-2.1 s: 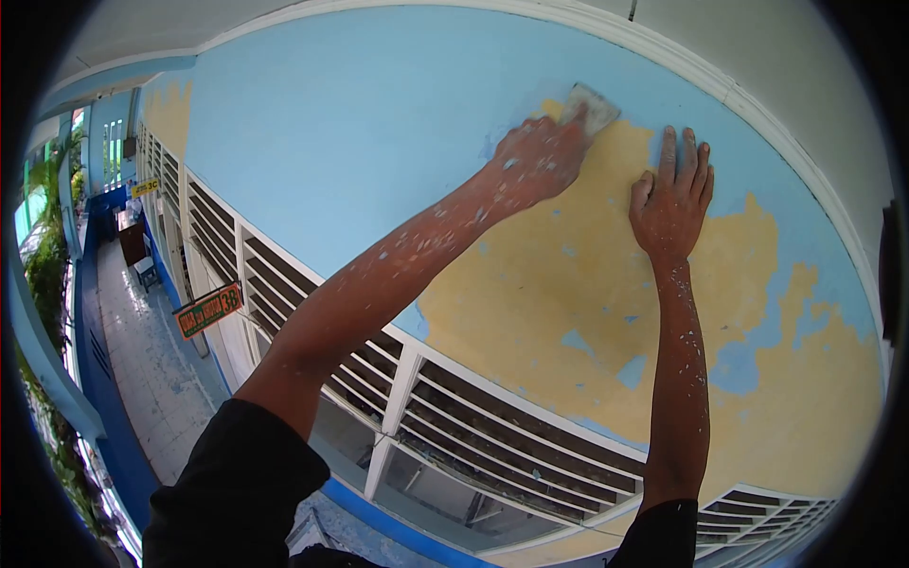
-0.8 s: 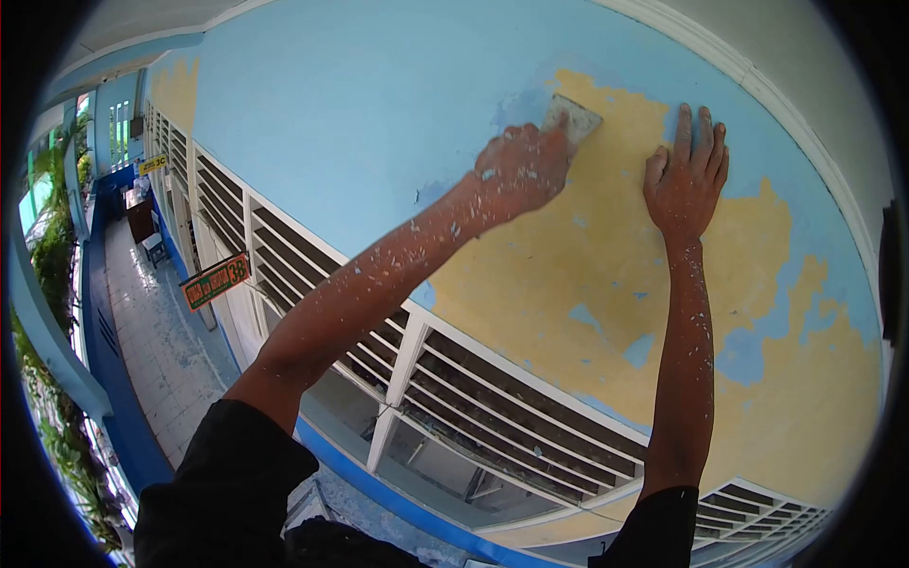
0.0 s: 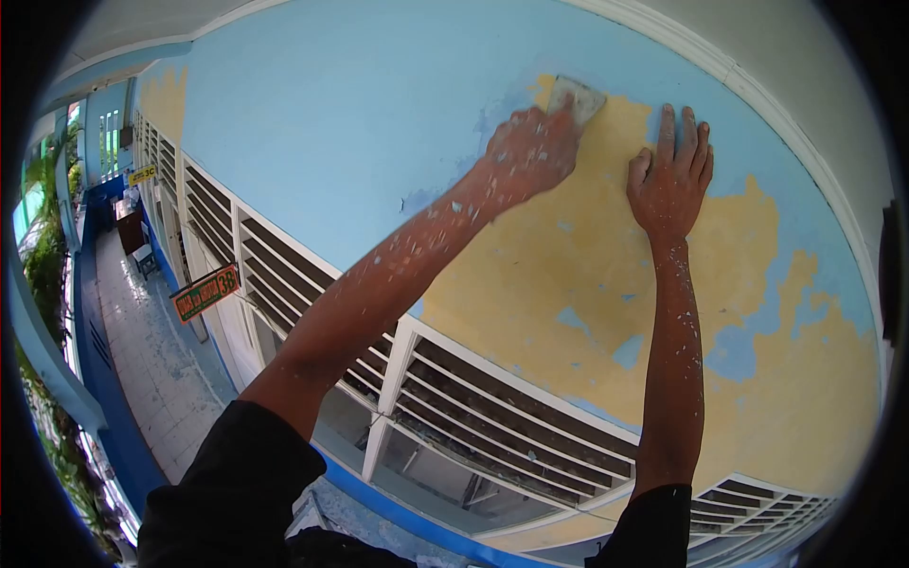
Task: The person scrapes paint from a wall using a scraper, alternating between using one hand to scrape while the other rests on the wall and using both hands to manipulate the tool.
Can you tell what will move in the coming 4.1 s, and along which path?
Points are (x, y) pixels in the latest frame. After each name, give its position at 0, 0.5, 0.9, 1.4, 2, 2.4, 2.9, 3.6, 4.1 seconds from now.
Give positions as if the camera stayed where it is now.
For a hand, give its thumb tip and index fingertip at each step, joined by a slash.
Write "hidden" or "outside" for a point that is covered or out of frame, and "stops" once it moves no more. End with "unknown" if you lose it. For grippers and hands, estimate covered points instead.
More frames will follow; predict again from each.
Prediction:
metal paint scraper: (571, 106) (588, 82) (582, 81) (568, 80) (556, 248) (377, 441) (413, 337) (404, 241) (413, 296)
left hand: (575, 131)/(552, 117) (590, 105)/(574, 73) (586, 105)/(567, 75) (570, 102)/(547, 94) (541, 277)/(554, 231) (378, 456)/(375, 433) (415, 362)/(409, 319) (416, 256)/(398, 228) (419, 310)/(405, 283)

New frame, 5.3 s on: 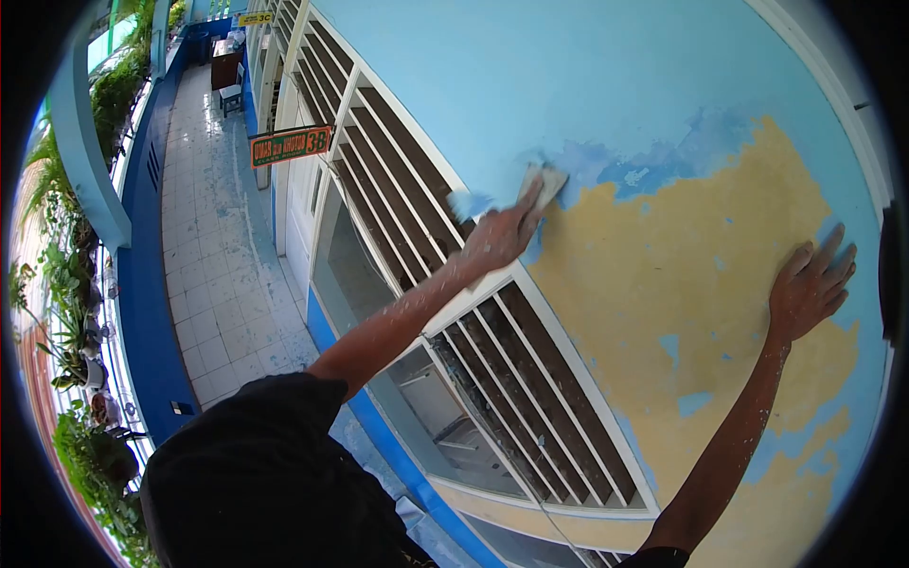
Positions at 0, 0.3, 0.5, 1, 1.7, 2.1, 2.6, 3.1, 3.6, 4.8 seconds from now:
metal paint scraper: (534, 200) (538, 175) (519, 226) (525, 284) (520, 252) (526, 270) (519, 274) (518, 211) (513, 239) (509, 257)
left hand: (539, 216)/(535, 174) (541, 190)/(537, 152) (521, 244)/(518, 204) (530, 300)/(530, 264) (531, 252)/(514, 230) (536, 280)/(526, 246) (529, 281)/(519, 245) (530, 220)/(517, 193) (525, 244)/(513, 216) (518, 262)/(509, 230)

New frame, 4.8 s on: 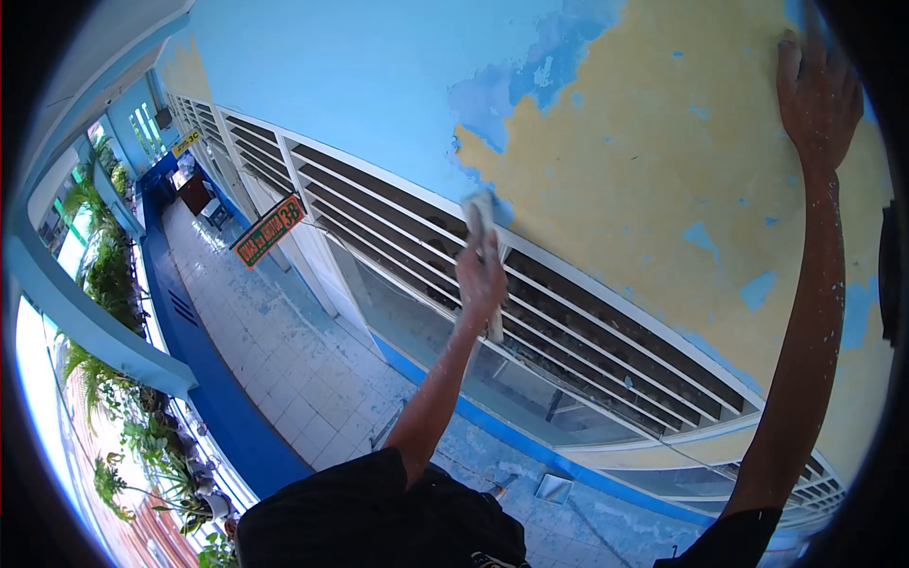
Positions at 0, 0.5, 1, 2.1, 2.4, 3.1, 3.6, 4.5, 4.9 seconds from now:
metal paint scraper: (481, 230) (461, 204) (484, 231) (477, 233) (482, 208) (450, 181) (446, 146) (452, 135) (450, 130)
left hand: (492, 231)/(467, 203) (475, 206)/(465, 196) (494, 236)/(476, 210) (484, 236)/(472, 216) (489, 215)/(465, 185) (458, 178)/(438, 157) (458, 153)/(443, 134) (469, 155)/(447, 122) (467, 154)/(447, 118)

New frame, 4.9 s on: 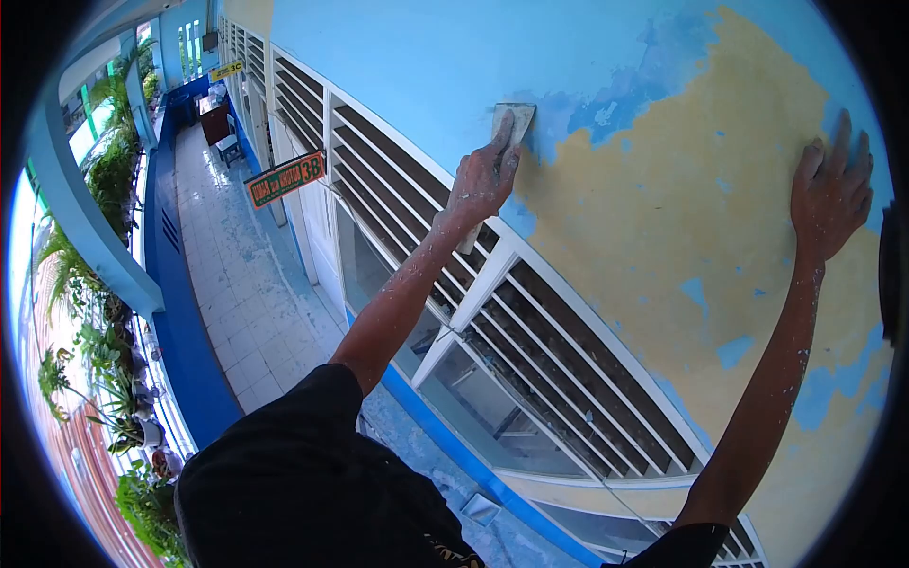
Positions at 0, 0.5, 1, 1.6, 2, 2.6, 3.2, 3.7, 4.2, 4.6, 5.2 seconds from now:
metal paint scraper: (508, 136) (530, 174) (517, 195) (511, 165) (513, 177) (471, 303) (549, 219) (548, 199) (550, 204) (545, 194) (551, 201)
left hand: (517, 161)/(508, 125) (535, 189)/(527, 150) (524, 210)/(519, 168) (521, 185)/(511, 152) (523, 186)/(512, 155) (475, 294)/(481, 309) (442, 325)/(444, 319) (457, 146)/(441, 107) (597, 45)/outside (593, 50)/(607, 2) (595, 53)/(610, 8)
right hand: (826, 143)/(841, 111) (826, 142)/(842, 111) (826, 142)/(842, 110) (825, 143)/(839, 112) (826, 142)/(840, 110) (538, 311)/(579, 283) (550, 266)/(541, 256) (538, 246)/(531, 236) (538, 252)/(534, 242) (530, 242)/(528, 236) (533, 242)/(545, 240)

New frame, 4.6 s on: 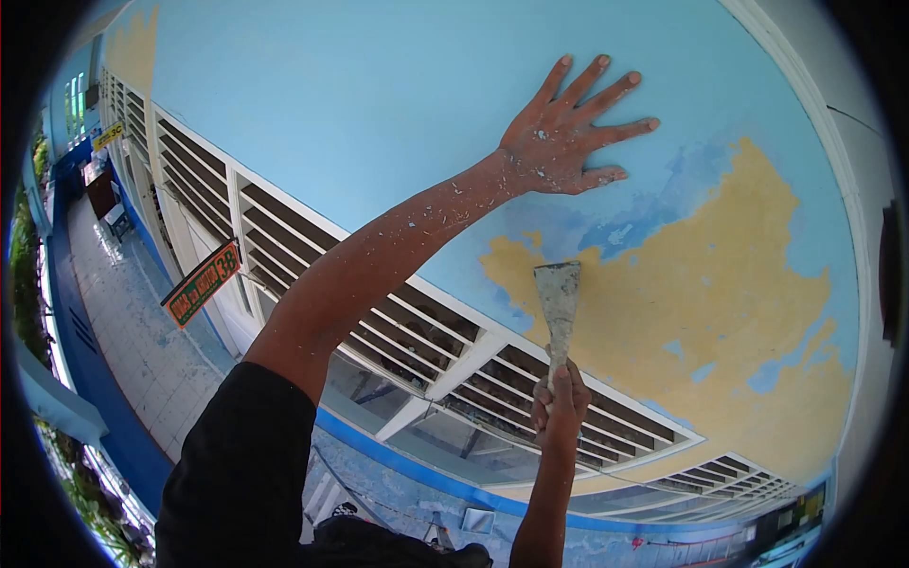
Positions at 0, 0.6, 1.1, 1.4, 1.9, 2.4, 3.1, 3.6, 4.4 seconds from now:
metal paint scraper: (560, 312) (561, 313) (563, 310) (561, 298) (556, 289) (558, 313) (558, 306) (556, 299) (557, 291)
left hand: (623, 175)/(650, 127) (621, 176)/(649, 132) (608, 160)/(644, 121) (606, 114)/(613, 46) (599, 107)/(602, 35) (591, 107)/(599, 39) (598, 108)/(613, 50) (592, 105)/(607, 50) unknown
right hand: (562, 366)/(548, 352) (565, 366)/(560, 349) (557, 361)/(567, 336) (558, 353)/(566, 327) (551, 350)/(563, 323) (548, 370)/(559, 344) (549, 362)/(558, 336) (545, 356)/(557, 330) (548, 350)/(554, 326)

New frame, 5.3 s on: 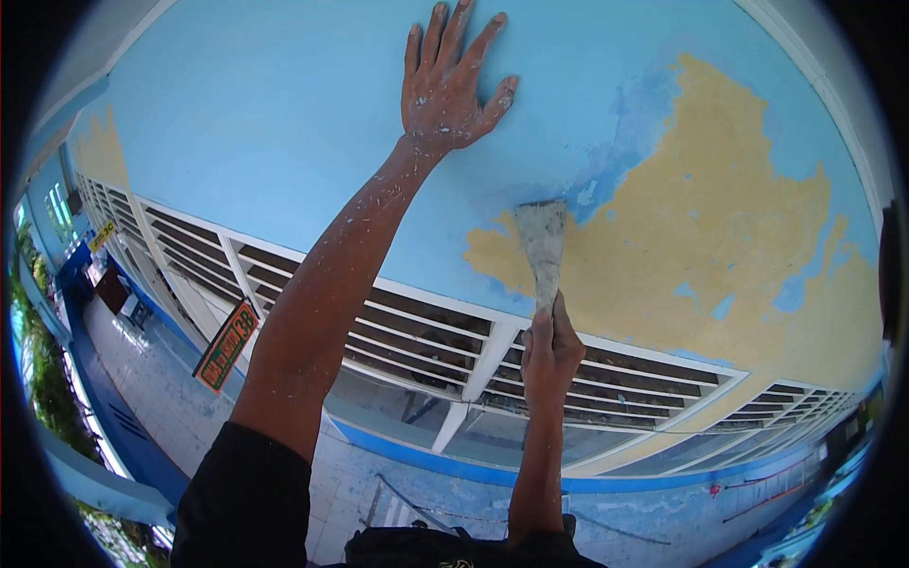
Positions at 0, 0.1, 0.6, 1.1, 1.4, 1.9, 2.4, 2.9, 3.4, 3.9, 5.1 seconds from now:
metal paint scraper: (544, 254) (546, 264) (534, 258) (524, 257) (515, 256) (503, 266) (489, 252) (495, 291) (462, 271) (432, 293) (427, 292)
left hand: (514, 80)/(507, 22) (513, 78)/(508, 20) (508, 83)/(494, 16) (508, 78)/(496, 15) (507, 79)/(493, 15) (510, 81)/(497, 21) (507, 80)/(492, 14) stops
right hand: (542, 314)/(547, 288) (543, 322)/(549, 298) (534, 313)/(540, 290) (526, 317)/(533, 291) (517, 316)/(529, 292) (506, 323)/(516, 301) (498, 311)/(506, 285) (503, 339)/(510, 316) (477, 325)/(485, 299) (446, 338)/(453, 310) (440, 341)/(449, 314)

